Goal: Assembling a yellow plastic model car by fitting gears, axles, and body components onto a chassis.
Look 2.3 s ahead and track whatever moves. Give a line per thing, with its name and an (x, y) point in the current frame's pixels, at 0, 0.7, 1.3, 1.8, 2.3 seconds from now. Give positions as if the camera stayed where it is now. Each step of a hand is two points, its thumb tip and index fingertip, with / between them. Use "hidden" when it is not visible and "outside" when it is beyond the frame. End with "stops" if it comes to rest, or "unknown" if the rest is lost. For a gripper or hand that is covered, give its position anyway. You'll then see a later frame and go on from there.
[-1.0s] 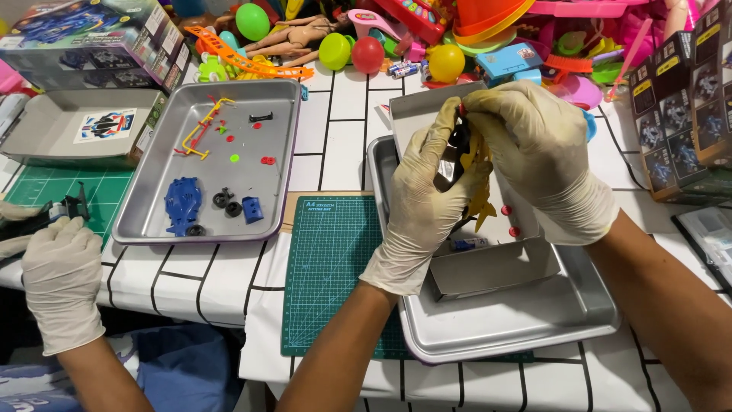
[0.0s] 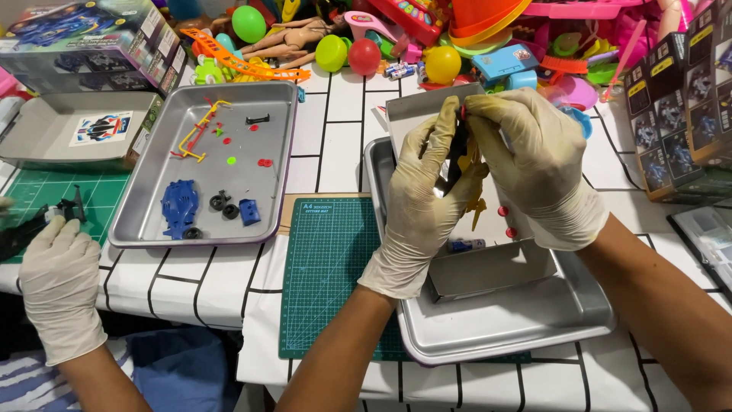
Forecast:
small red plastic roller: (463, 111) (464, 112) (467, 114) (470, 115) (474, 124)
right hand: (475, 105)/(478, 101) (472, 108)/(477, 98) (478, 103)/(487, 105) (482, 108)/(490, 108) (496, 114)/(492, 116)

